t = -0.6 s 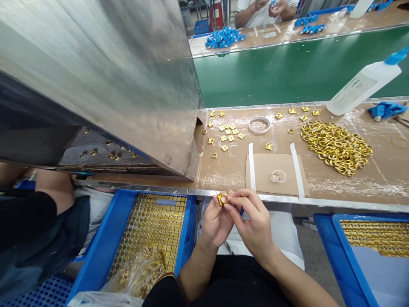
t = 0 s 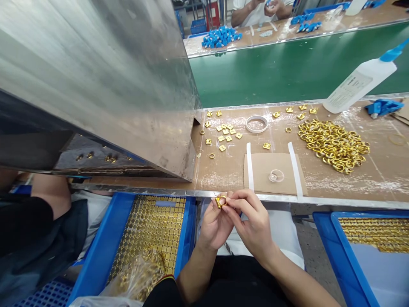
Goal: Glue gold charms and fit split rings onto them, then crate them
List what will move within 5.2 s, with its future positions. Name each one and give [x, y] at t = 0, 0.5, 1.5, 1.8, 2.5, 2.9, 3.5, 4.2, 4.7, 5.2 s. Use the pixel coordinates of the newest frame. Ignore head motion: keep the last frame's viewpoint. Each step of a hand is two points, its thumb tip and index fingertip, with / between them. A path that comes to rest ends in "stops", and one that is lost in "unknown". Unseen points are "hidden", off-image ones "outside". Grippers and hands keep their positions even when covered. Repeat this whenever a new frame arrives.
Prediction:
gold charm with ring: [220, 201] [220, 203] [224, 202] [226, 202] [229, 209] stops
left hand: [221, 194]/[223, 203] [219, 196]/[223, 206] [221, 189]/[225, 205] [224, 191]/[229, 203] [228, 208]/[233, 212] [231, 210]/[233, 214] [230, 211]/[233, 213] [229, 210]/[231, 212] stops
right hand: [227, 203]/[224, 205] [227, 205]/[225, 205] [231, 209]/[229, 206] [234, 207]/[230, 206] [235, 209]/[234, 209] [236, 211]/[231, 206] [235, 214]/[231, 209] [233, 212]/[229, 205] [234, 213]/[229, 205] [233, 213]/[230, 210]

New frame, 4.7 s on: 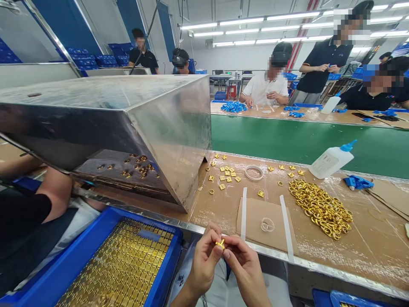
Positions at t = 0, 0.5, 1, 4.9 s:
gold charm with ring: [220, 245] [220, 246] [221, 249] [199, 237]
left hand: [220, 246]/[219, 253] [218, 247]/[218, 254] [218, 247]/[220, 255] [199, 234]/[202, 244]

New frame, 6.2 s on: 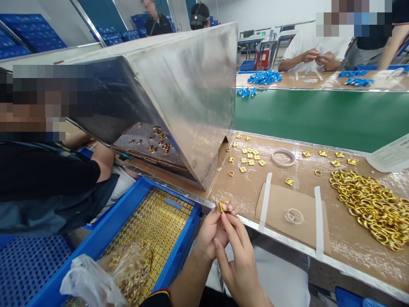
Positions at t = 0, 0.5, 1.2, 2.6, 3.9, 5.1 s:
gold charm with ring: [223, 208] [221, 209] [220, 213] [224, 230] [232, 254] [241, 275]
left hand: [227, 198]/[223, 210] [223, 198]/[222, 213] [217, 206]/[222, 219] [220, 223]/[223, 237] [231, 258]/[239, 253] [232, 288]/[237, 242]
right hand: [220, 238]/[222, 214] [220, 240]/[220, 216] [223, 240]/[221, 220] [226, 240]/[226, 237] [236, 261]/[231, 255] [246, 278]/[234, 277]

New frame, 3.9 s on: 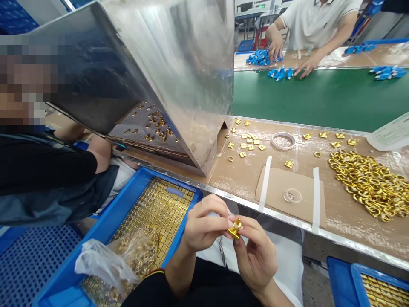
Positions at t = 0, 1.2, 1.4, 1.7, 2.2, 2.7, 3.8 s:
gold charm with ring: [235, 229] [243, 246] [246, 248] [270, 265] [299, 285] outside outside
left hand: [233, 232]/[242, 227] [236, 257]/[239, 218] [239, 250]/[241, 225] [262, 262]/[267, 246] [300, 294]/[298, 268] outside [311, 267]/[307, 269]
right hand: [238, 235]/[233, 229] [248, 248]/[236, 248] [253, 258]/[238, 250] [273, 274]/[265, 267] outside/[311, 282] outside outside

